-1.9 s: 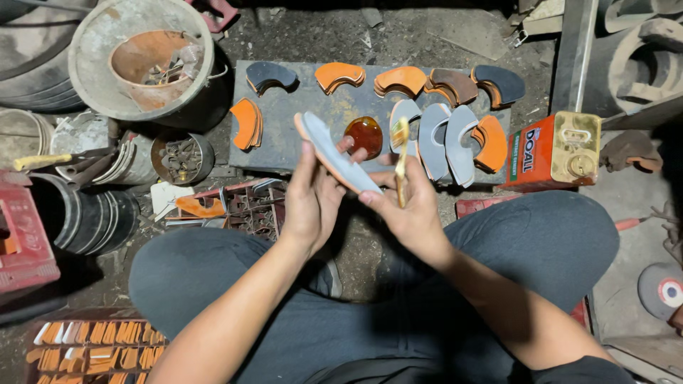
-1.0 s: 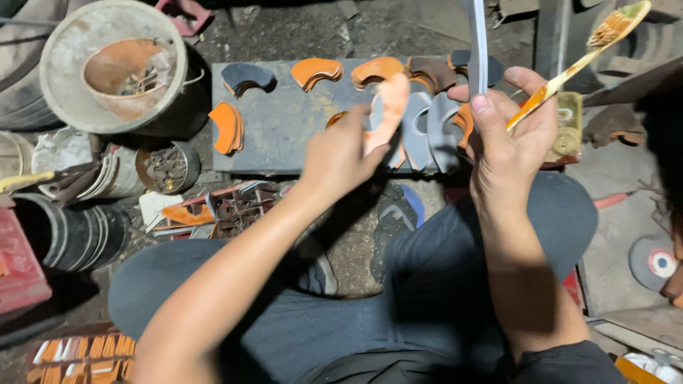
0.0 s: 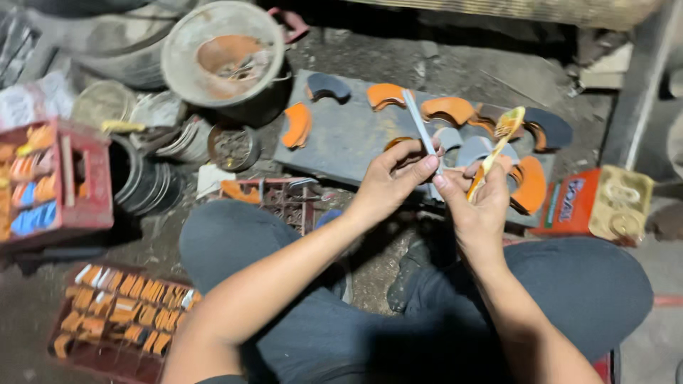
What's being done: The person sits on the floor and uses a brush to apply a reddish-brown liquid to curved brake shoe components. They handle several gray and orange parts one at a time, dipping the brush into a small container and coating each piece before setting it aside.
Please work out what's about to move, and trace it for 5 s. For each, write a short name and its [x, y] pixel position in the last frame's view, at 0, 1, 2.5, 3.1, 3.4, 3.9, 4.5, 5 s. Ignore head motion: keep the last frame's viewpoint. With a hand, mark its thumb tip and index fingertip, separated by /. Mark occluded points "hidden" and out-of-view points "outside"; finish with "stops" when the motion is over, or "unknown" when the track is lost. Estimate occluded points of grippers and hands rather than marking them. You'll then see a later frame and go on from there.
yellow-orange toothbrush: [490, 160] [470, 161] [571, 188] [536, 183] [483, 200] [563, 190] [548, 186] [558, 187]
light gray curved pieces: [422, 128] [252, 110] [439, 224] [444, 271] [388, 216] [429, 220] [469, 246] [469, 244]
mottled pale orange curved piece: [495, 161] [546, 213] stops
left hand: [430, 162]/[438, 146] [265, 139]/[253, 132] [400, 215]/[452, 240] [422, 296]/[459, 281] [411, 250]/[415, 218] [409, 259]/[340, 169] [428, 277]/[434, 248] [437, 282]/[450, 259]
right hand: [439, 178]/[465, 168] [444, 184]/[452, 183] [509, 222]/[528, 183] [504, 225]/[500, 188] [470, 236]/[459, 203] [506, 237]/[523, 183] [541, 206]/[515, 194] [523, 213]/[518, 192]

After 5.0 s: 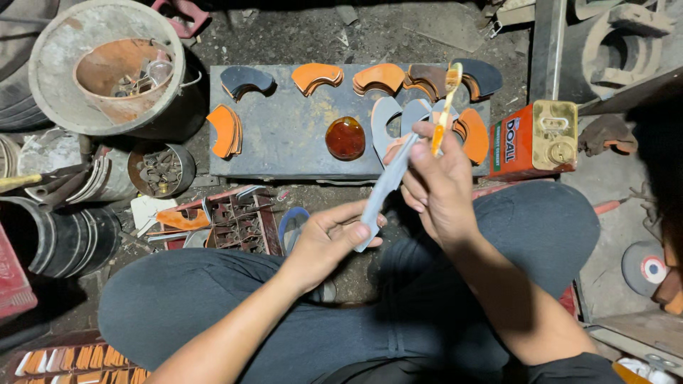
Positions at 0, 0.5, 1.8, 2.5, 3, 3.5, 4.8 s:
yellow-orange toothbrush: [444, 117] [426, 125] [367, 143] [359, 145] [365, 150] [366, 154] [390, 94]
light gray curved pieces: [385, 188] [392, 186] [283, 145] [285, 153] [277, 150] [278, 154] [277, 158]
left hand: [366, 229]/[377, 205] [375, 236]/[385, 210] [258, 182]/[294, 160] [267, 186]/[297, 165] [253, 188]/[287, 165] [255, 196]/[288, 172] [253, 201]/[286, 179]
right hand: [419, 148]/[415, 129] [405, 154]/[404, 132] [388, 157]/[385, 142] [381, 158]/[372, 148] [381, 166]/[376, 154] [379, 168]/[373, 153] [412, 139]/[407, 120]

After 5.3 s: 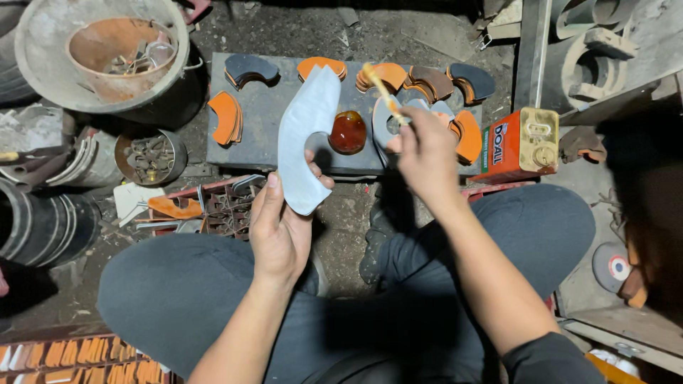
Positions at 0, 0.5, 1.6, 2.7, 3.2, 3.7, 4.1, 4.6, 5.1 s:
yellow-orange toothbrush: [392, 105] [407, 108] [364, 158] [359, 158] [378, 138] [364, 154] [366, 149] [393, 122] [383, 134]
light gray curved pieces: [296, 138] [312, 144] [320, 144] [316, 142] [312, 140] [308, 139] [311, 141] [318, 144] [322, 143]
left hand: [269, 176]/[304, 157] [283, 172]/[315, 159] [292, 174]/[326, 163] [288, 177]/[323, 162] [284, 175]/[317, 159] [281, 173]/[315, 158] [282, 176]/[315, 159] [286, 175]/[324, 161] [291, 174]/[327, 163]
right hand: [405, 130]/[404, 114] [437, 143]/[434, 123] [393, 173]/[386, 158] [388, 178]/[378, 160] [401, 165]/[394, 149] [393, 173]/[386, 158] [396, 169]/[389, 154] [413, 152]/[410, 133] [412, 162]/[405, 148]

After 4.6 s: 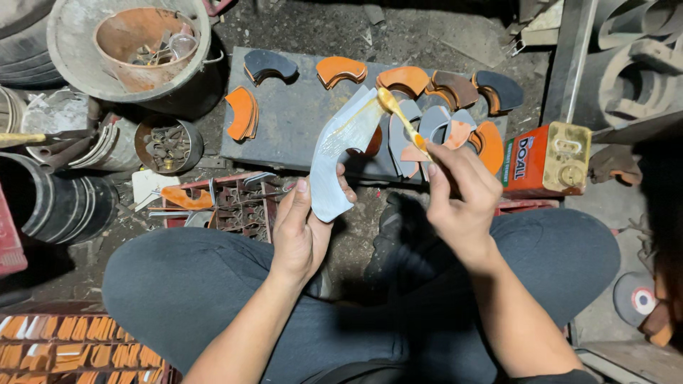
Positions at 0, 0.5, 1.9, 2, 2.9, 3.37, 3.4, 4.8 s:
yellow-orange toothbrush: [413, 133] [401, 145] [401, 143] [379, 160] [381, 163] [367, 179] [365, 179] [426, 124]
right hand: [432, 165]/[429, 146] [429, 176]/[423, 161] [421, 174]/[417, 156] [405, 185]/[398, 168] [409, 189]/[400, 173] [401, 195]/[394, 181] [397, 198]/[391, 184] [446, 153]/[446, 136]

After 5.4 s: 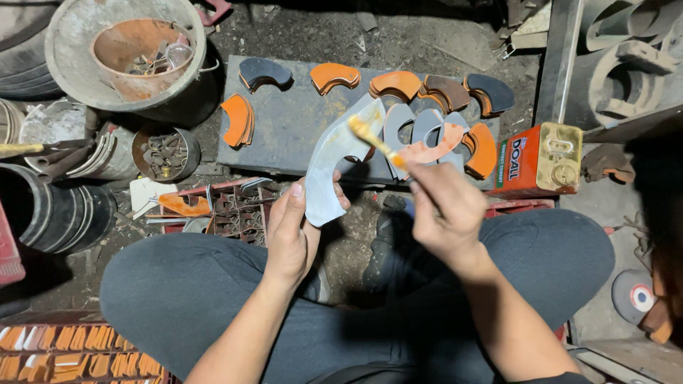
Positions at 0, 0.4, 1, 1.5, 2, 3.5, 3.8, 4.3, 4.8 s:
yellow-orange toothbrush: [391, 155] [406, 144] [498, 102] [391, 160] [376, 172] [377, 192] [389, 186] [381, 186] [388, 177]
light gray curved pieces: [331, 154] [333, 152] [353, 149] [346, 138] [338, 148] [339, 178] [345, 182] [346, 184] [351, 185]
left hand: [293, 184]/[333, 175] [300, 187]/[335, 176] [341, 207]/[334, 172] [330, 168]/[327, 139] [321, 178]/[317, 147] [322, 216]/[318, 185] [325, 220]/[322, 193] [326, 222]/[323, 193] [331, 222]/[328, 193]
right hand: [418, 183]/[414, 167] [433, 176]/[430, 159] [507, 144]/[509, 125] [419, 185]/[413, 168] [404, 193]/[396, 179] [410, 203]/[400, 192] [419, 202]/[410, 187] [409, 203]/[400, 188] [410, 199]/[398, 184]

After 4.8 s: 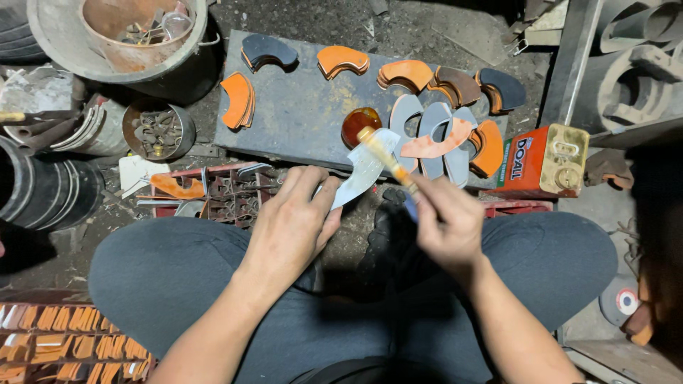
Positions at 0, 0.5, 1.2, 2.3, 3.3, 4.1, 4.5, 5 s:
yellow-orange toothbrush: [397, 170] [392, 169] [409, 170] [423, 159] [441, 149] [402, 168] stops
right hand: [418, 194]/[407, 178] [420, 190]/[412, 174] [438, 191]/[434, 177] [445, 184]/[439, 168] [461, 178]/[458, 162] [429, 190]/[425, 176] [431, 188]/[427, 172] [424, 193]/[417, 176]

